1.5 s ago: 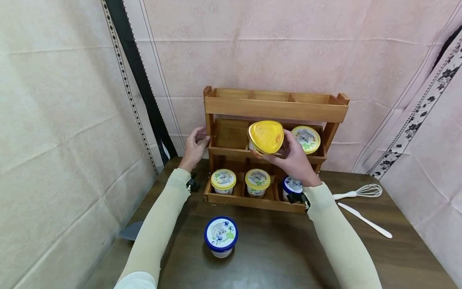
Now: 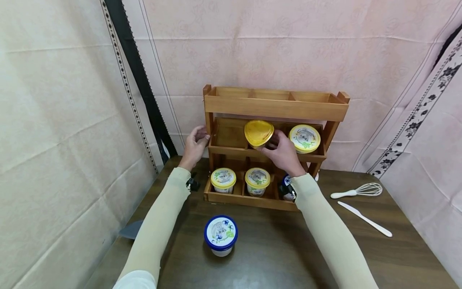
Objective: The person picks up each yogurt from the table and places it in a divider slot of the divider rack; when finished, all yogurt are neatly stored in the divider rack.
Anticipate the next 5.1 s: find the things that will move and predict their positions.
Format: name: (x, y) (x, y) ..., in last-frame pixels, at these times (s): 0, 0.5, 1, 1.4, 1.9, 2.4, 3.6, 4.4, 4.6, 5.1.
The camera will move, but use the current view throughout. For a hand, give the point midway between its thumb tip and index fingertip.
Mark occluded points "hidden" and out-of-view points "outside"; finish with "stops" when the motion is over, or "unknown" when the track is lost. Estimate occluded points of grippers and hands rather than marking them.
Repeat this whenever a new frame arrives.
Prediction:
yogurt cup with round blue lid: (221, 234) (221, 234) (221, 234) (221, 234) (221, 234) (221, 234) (217, 237) (215, 237) (220, 227) (227, 205)
right hand: (262, 140) (267, 138) (274, 149) (269, 163) (254, 181) (244, 198) (222, 233) (219, 236) (223, 227) (229, 206)

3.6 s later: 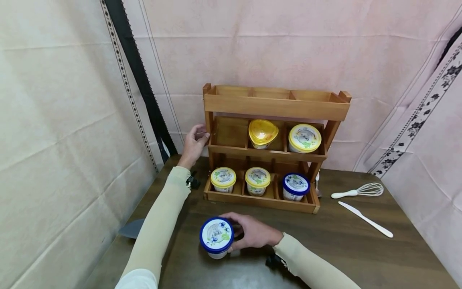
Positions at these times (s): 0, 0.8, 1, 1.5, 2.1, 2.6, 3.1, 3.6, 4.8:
yogurt cup with round blue lid: (217, 237) (215, 237) (219, 227) (226, 205) (235, 175) (230, 158) (227, 139) (221, 131) (222, 131)
right hand: (221, 232) (219, 236) (223, 227) (229, 206) (238, 177) (233, 160) (230, 143) (223, 134) (226, 134)

